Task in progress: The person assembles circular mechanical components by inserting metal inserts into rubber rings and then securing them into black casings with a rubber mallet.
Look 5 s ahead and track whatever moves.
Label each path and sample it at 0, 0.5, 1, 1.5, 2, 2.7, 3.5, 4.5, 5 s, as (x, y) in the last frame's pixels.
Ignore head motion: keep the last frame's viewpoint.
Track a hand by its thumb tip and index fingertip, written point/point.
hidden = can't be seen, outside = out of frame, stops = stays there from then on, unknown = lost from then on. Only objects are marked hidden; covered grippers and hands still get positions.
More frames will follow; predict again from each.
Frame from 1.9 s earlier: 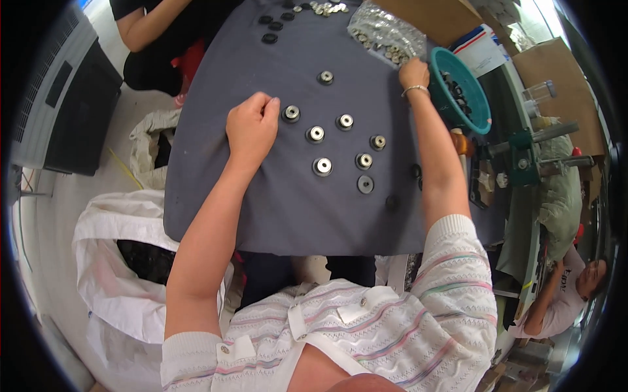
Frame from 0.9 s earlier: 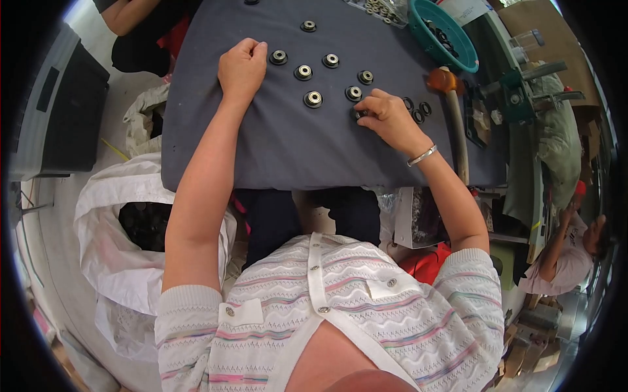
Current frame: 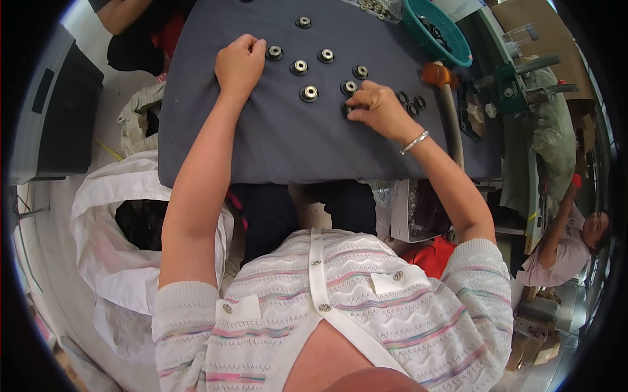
orange rubber mallet: (447, 100) (447, 100) (447, 100) (447, 100) (447, 100) (447, 100) (441, 85) (332, 23) (310, 45)
silver metal insert: hidden hidden hidden (391, 119) (383, 123) (370, 118) (379, 122) stops
left hand: (261, 40)/(257, 47) (258, 45)/(254, 53) (264, 46)/(260, 54) (261, 40)/(256, 47) (261, 39)/(256, 45) (247, 39)/(241, 44) (255, 33)/(253, 39) (250, 31)/(251, 43) (240, 26)/(246, 41)
right hand: (350, 118)/(348, 106) (358, 53)/(362, 44) (381, 19)/(384, 20) (394, 123)/(393, 113) (387, 130)/(385, 118) (363, 119)/(367, 118) (442, 115)/(440, 107) (356, 65)/(342, 20) (338, 86)/(317, 40)

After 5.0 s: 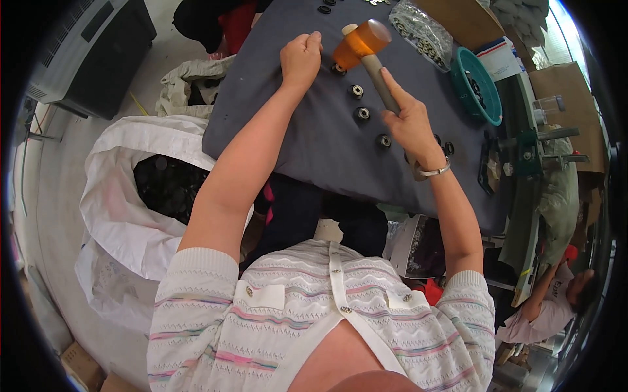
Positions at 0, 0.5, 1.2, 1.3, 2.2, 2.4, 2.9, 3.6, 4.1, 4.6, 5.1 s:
orange rubber mallet: (375, 71) (380, 103) (413, 97) (420, 94) (419, 133) (416, 129) (397, 120) (436, 148) (454, 163) (440, 169) (448, 161)
right hand: (389, 112)/(384, 68) (398, 146)/(391, 101) (420, 139)/(425, 96) (425, 139)/(433, 97) (426, 176)/(435, 136) (424, 175)/(430, 132) (411, 172)/(414, 126) (434, 203)/(449, 161) (450, 213)/(468, 173) (443, 218)/(453, 179) (447, 210)/(463, 173)

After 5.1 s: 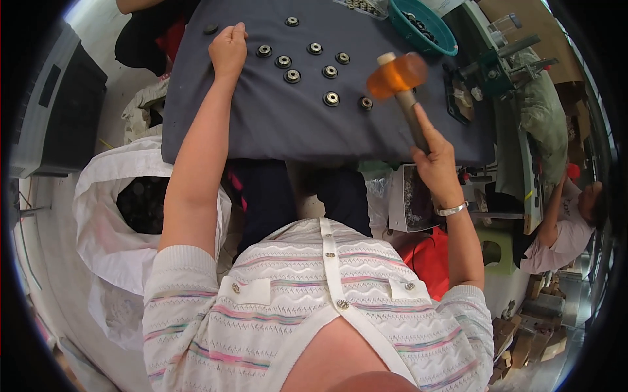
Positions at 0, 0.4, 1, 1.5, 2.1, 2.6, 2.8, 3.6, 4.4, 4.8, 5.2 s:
orange rubber mallet: (406, 100) (397, 108) (394, 88) (380, 116) (443, 94) (442, 108) stops
silver metal insert: (366, 102) (366, 102) (366, 102) (366, 102) (366, 102) (366, 102) (366, 102) (364, 104) hidden hidden (371, 206)
black round casing: (365, 103) (365, 103) (365, 103) (365, 103) (365, 103) (365, 103) (365, 103) (364, 107) (364, 167) (366, 187) (371, 202)
black round cap: (401, 95) (401, 95) (401, 95) (401, 95) (401, 95) (402, 99) (403, 100) (407, 125) (373, 174) (378, 195) (374, 216)
left hand: (242, 24)/(244, 37) (242, 25)/(244, 38) (242, 25)/(245, 37) (238, 27)/(240, 39) (248, 29)/(244, 36) (259, 36)/(255, 40) (343, 75)/(342, 67) (367, 110)/(364, 101) (348, 159)/(363, 155) (367, 193)/(370, 176) (365, 219)/(367, 195)
right hand: (419, 149)/(421, 104) (410, 155)/(408, 110) (402, 143)/(400, 95) (398, 161)/(397, 119) (423, 106)/(429, 92) (401, 103)/(405, 94) (398, 104)/(403, 93) (399, 131)/(397, 119) (358, 176)/(412, 137) (361, 192)/(417, 169) (373, 208)/(373, 184)

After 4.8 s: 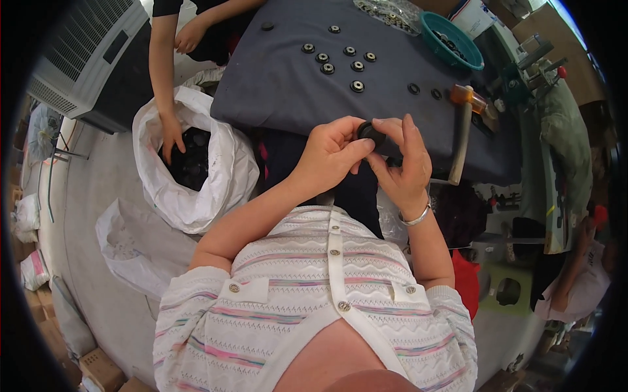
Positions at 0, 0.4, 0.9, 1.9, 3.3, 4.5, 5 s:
silver metal insert: (358, 85) (358, 85) (358, 85) (358, 85) (390, 111) (381, 152) hidden
silver metal insert: hidden (370, 147) (365, 164) hidden hidden hidden hidden
black round casing: (357, 86) (357, 86) (357, 86) (357, 86) (390, 108) (381, 150) (381, 166)
black round casing: (367, 132) (370, 143) (365, 160) (310, 95) stops
black round cap: (375, 135) (370, 151) (363, 169) (310, 94) stops
black round cap: (413, 88) (413, 88) (413, 88) (413, 87) (388, 118) (379, 159) (379, 175)
left hand: (371, 146)/(376, 135) (366, 165)/(368, 139) (359, 178)/(353, 162) (313, 96)/(302, 97) (378, 109)/(386, 103) (370, 166)/(369, 147) (372, 188)/(358, 168)
right hand: (367, 148)/(406, 109) (374, 157)/(375, 133) (367, 176)/(369, 153) (410, 90)/(414, 82) (392, 123)/(398, 114) (381, 165)/(388, 143) (378, 183)/(387, 160)

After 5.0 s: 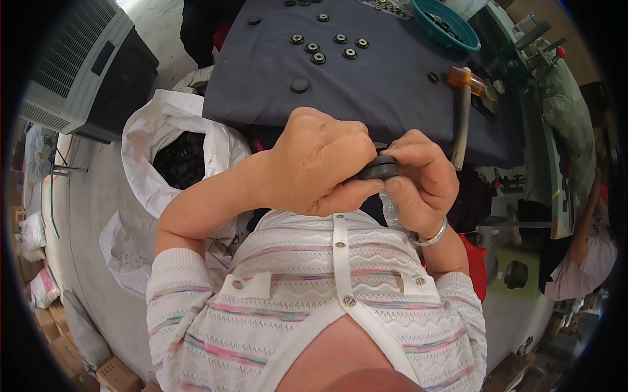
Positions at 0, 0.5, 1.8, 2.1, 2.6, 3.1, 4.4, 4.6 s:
black round casing: (379, 163) (372, 97) (383, 94) stops
black casing with metal insert: (349, 53) (349, 53) (354, 58) (363, 66) (381, 89) (390, 108) (379, 140) (381, 138)
black round cap: (378, 171) (372, 96) (383, 93) stops
black round cap: (433, 77) (433, 77) (412, 88) (399, 86) (391, 94) (404, 110) (391, 159) (409, 185)
left hand: (371, 185)/(355, 165) (337, 103)/(332, 93) (350, 55)/(346, 51) (359, 70)/(354, 63) (373, 93)/(381, 89) (378, 111)/(384, 103) (378, 170)/(362, 143) (385, 173)/(369, 145)
right hand: (377, 180)/(386, 155) (374, 97)/(372, 93) (409, 92)/(408, 87) (396, 92)/(396, 84) (389, 105)/(394, 94) (392, 122)/(404, 111) (381, 151)/(391, 129) (382, 153)/(398, 125)

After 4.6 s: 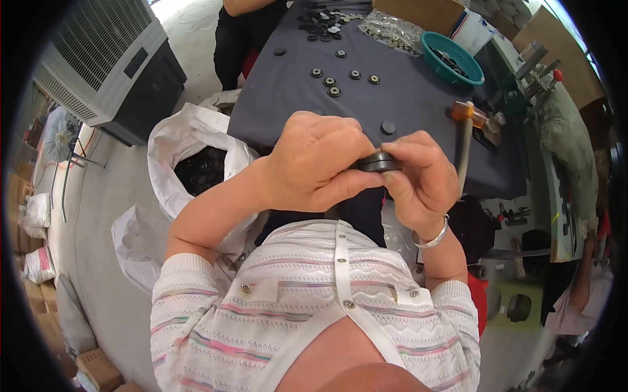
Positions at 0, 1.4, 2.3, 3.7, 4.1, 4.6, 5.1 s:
black round casing: (319, 116) (319, 116) (352, 112) (219, 88) hidden hidden hidden
black casing with metal insert: (377, 158) (402, 126) hidden hidden hidden hidden hidden
black round cap: (319, 115) (319, 115) (352, 111) (219, 87) hidden hidden hidden
black round cap: (377, 166) (402, 126) hidden hidden hidden hidden hidden
left hand: (376, 182)/(365, 159) (341, 153)/(339, 143) (352, 121)/(353, 103) (207, 78)/(216, 79) (205, 123)/(208, 126) (217, 160)/(211, 154) (211, 158)/(210, 153)
right hand: (376, 168)/(388, 145) (402, 133)/(402, 124) (394, 141)/(397, 124) (367, 120)/(371, 113) (372, 115)/(373, 112) (366, 120)/(367, 115) (352, 126)/(350, 120)

